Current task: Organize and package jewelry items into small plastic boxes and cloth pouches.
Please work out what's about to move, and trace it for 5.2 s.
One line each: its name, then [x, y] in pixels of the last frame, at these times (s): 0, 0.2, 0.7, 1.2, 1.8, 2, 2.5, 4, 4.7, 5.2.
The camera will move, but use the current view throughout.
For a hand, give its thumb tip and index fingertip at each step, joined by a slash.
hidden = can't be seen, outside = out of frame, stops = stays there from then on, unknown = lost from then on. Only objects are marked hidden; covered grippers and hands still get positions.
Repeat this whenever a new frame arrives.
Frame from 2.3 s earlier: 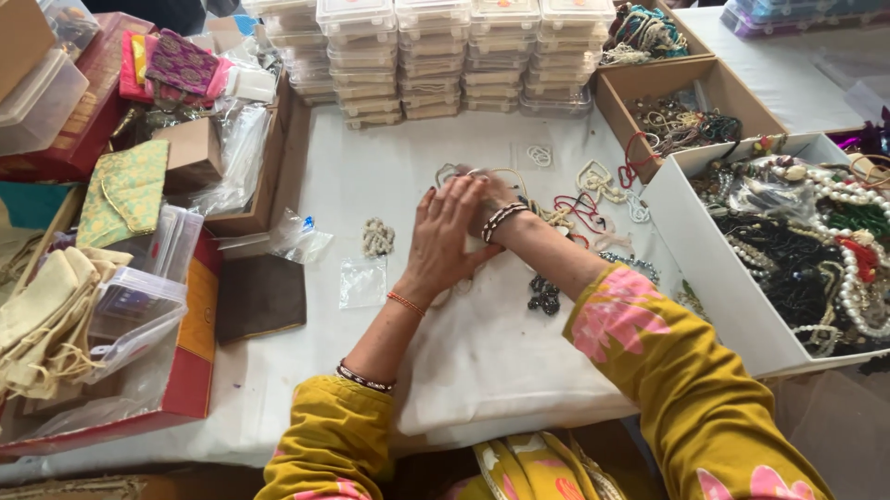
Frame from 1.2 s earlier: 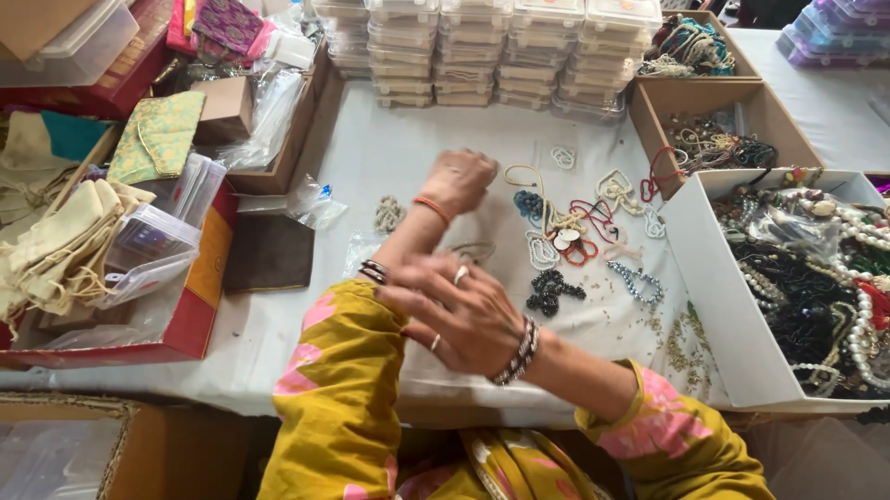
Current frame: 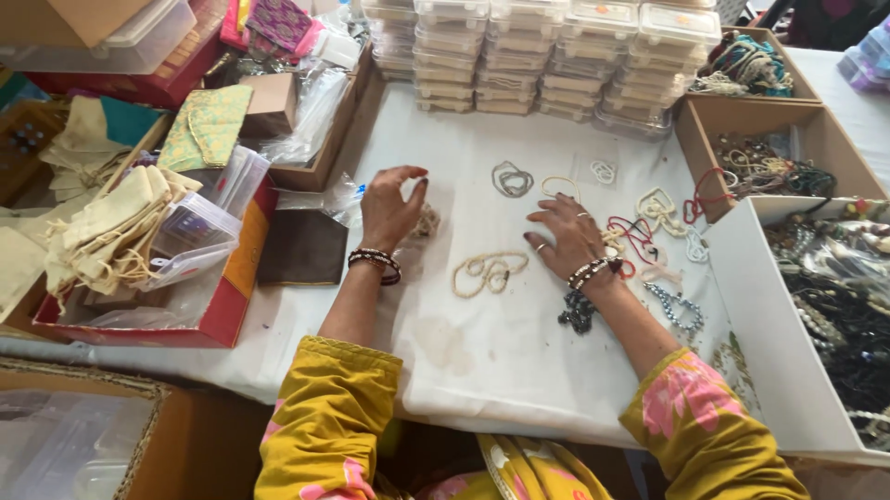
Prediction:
small clear zip bag: [409, 258] [409, 258] [409, 258] [409, 258] [409, 258] [409, 258] [422, 251] [556, 232] [540, 232] [553, 230]
left hand: [424, 184]/[425, 176] [395, 170]/[393, 161] [398, 192]/[402, 182] [397, 231]/[393, 211] [390, 198]/[389, 193] [385, 200]/[381, 199] [386, 238]/[390, 226] [512, 229]/[518, 225] [517, 233]/[508, 225] [518, 237]/[513, 221]
right hand: [529, 238]/[531, 219] [543, 231]/[546, 218] [552, 225]/[555, 217] [554, 221]/[558, 214] [556, 218]/[558, 213] [558, 218]/[559, 212] [628, 186]/[631, 182] [522, 239]/[523, 231] [525, 239]/[524, 231] [524, 247]/[526, 238]

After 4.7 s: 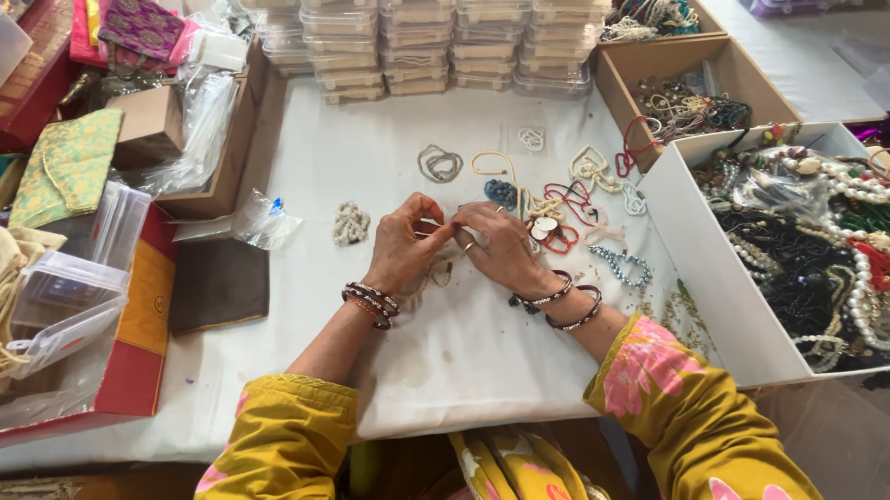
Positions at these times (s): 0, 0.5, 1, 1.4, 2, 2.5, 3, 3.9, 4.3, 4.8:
small clear zip bag: [446, 236] [448, 234] [449, 229] [445, 236] [449, 230] [430, 218] [419, 220] [444, 231] [418, 218] [437, 231]
thin dark pink bead strand: [572, 200] [572, 200] [572, 200] [572, 200] [572, 200] [572, 200] [555, 184] [456, 244] [451, 269] [476, 234]
left hand: [449, 226]/[439, 220] [452, 230]/[443, 214] [449, 231]/[446, 209] [437, 228]/[437, 204] [443, 225]/[439, 195] [428, 208]/[432, 193] [410, 202]/[415, 203] [448, 235]/[453, 217] [417, 214]/[428, 201] [422, 233]/[439, 216]
right hand: [458, 231]/[456, 223] [459, 239]/[459, 229] [459, 239]/[458, 229] [461, 233]/[460, 224] [464, 224]/[464, 219] [562, 191]/[548, 181] [570, 194]/[566, 190] [473, 216]/[469, 205] [457, 252]/[450, 237] [475, 225]/[474, 217]

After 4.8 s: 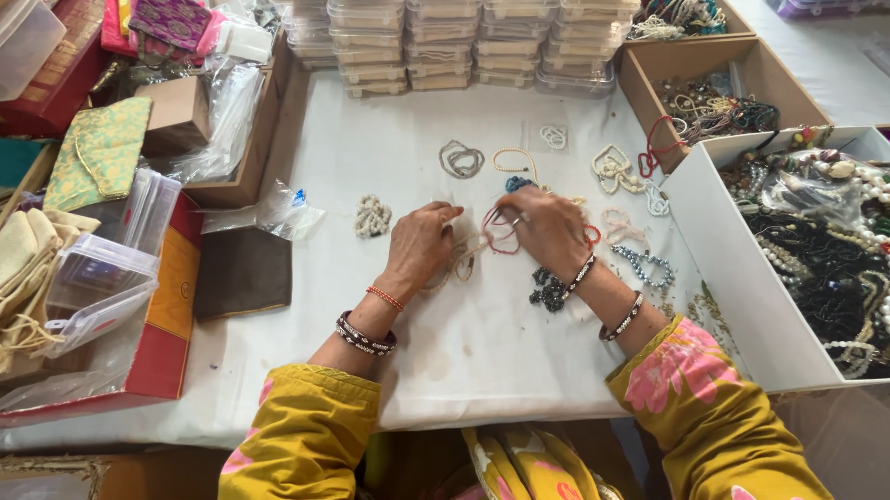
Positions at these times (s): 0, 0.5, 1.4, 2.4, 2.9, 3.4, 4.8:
small clear zip bag: [458, 226] [446, 219] [445, 221] [466, 217] [470, 215] [477, 230] [483, 226]
cream bead necklace: [456, 265] [446, 274] [451, 257] [479, 247] [482, 251] [481, 257] [483, 266]
thin dark pink bead strand: [501, 231] [527, 208] stops
left hand: [442, 228]/[459, 211] [435, 222]/[449, 204] [427, 225]/[445, 208] [460, 223]/[460, 197] [462, 225]/[466, 202] [466, 228]/[475, 216] [468, 233]/[471, 216]
right hand: [497, 221]/[496, 214] [456, 285]/[452, 261] [462, 262]/[458, 244] [472, 227]/[474, 208] [475, 231]/[478, 224] [478, 240]/[478, 230] [484, 223]/[485, 213]

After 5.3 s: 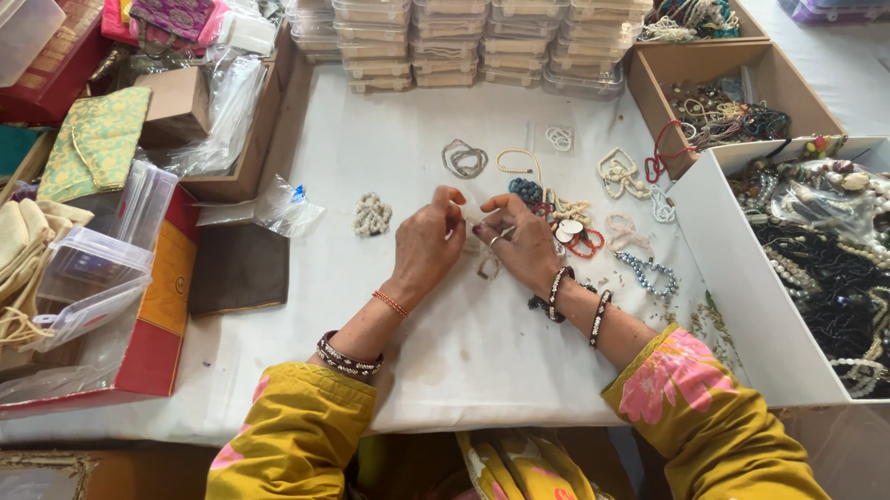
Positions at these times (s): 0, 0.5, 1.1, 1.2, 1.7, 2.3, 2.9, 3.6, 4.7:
small clear zip bag: [470, 222] [483, 230] [493, 225] [480, 216] [450, 212] [453, 211] [459, 213] [479, 223] [460, 213]
cream bead necklace: [485, 256] [483, 254] [494, 250] [489, 244] [458, 230] [461, 239] [466, 221] [489, 233] [468, 220]
left hand: [459, 221]/[456, 201] [476, 230]/[472, 209] [480, 234]/[478, 210] [470, 222]/[462, 200] [441, 206]/[430, 187] [442, 214]/[438, 192] [455, 220]/[450, 197] [480, 228]/[467, 203] [448, 211]/[434, 191]
right hand: [476, 234]/[485, 211] [497, 229]/[488, 204] [496, 225]/[496, 205] [487, 225]/[491, 196] [480, 243]/[478, 235] [476, 254]/[482, 245] [478, 228]/[485, 225] [485, 221]/[489, 222] [486, 243]/[485, 209]

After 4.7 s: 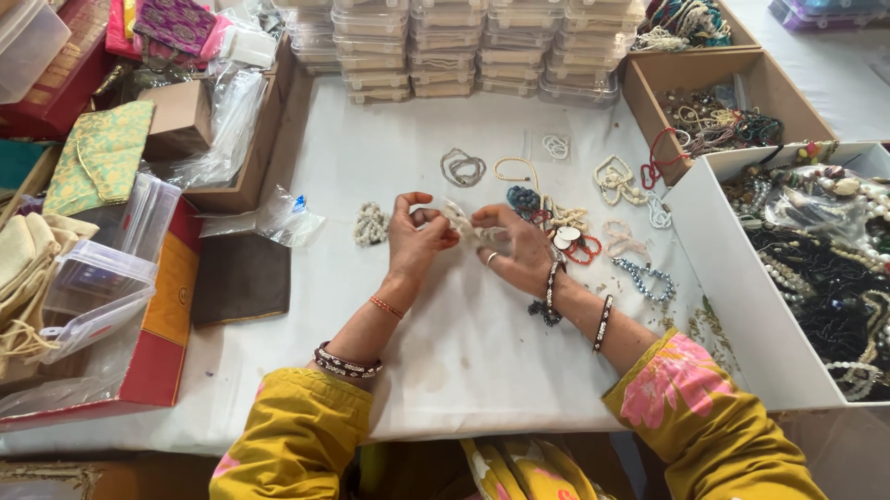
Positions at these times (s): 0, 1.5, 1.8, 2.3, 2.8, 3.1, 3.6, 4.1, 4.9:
small clear zip bag: [456, 221] [475, 234] [479, 238] [493, 240] [476, 222] [470, 224] [493, 235] [497, 233] [485, 225]
cream bead necklace: [464, 228] [479, 241] [481, 246] [493, 244] [476, 225] [470, 226] [493, 238] [497, 236] [489, 232]
left hand: [444, 219]/[431, 200] [471, 238]/[459, 212] [474, 242]/[470, 216] [481, 252]/[482, 223] [463, 227]/[449, 203] [464, 225]/[452, 201] [483, 248]/[485, 219] [486, 243]/[478, 201] [467, 219]/[470, 211]
right hand: [483, 250]/[481, 216] [484, 237]/[480, 236] [481, 240]/[478, 242] [490, 241]/[500, 223] [495, 238]/[491, 209] [492, 236]/[486, 222] [491, 238]/[500, 222] [506, 223]/[495, 215] [497, 218]/[498, 215]

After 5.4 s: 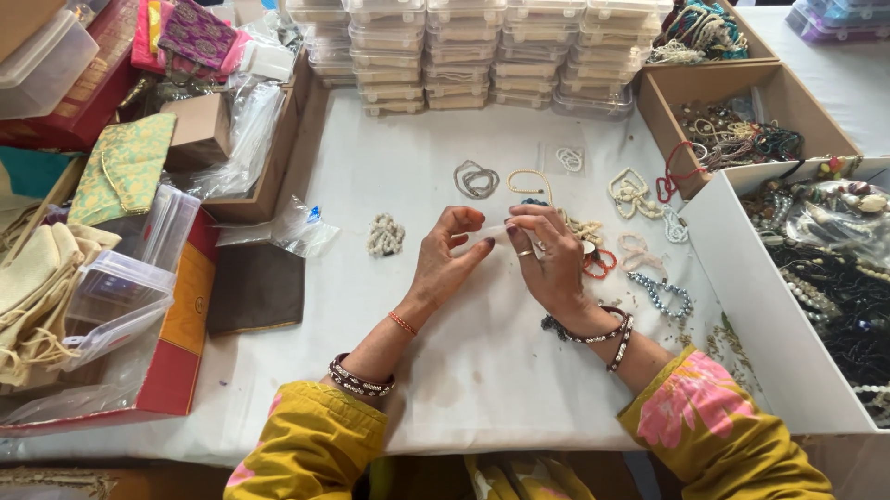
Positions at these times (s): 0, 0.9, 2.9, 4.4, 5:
cream bead necklace: [499, 243] [493, 240] [481, 238] [490, 253] [487, 255]

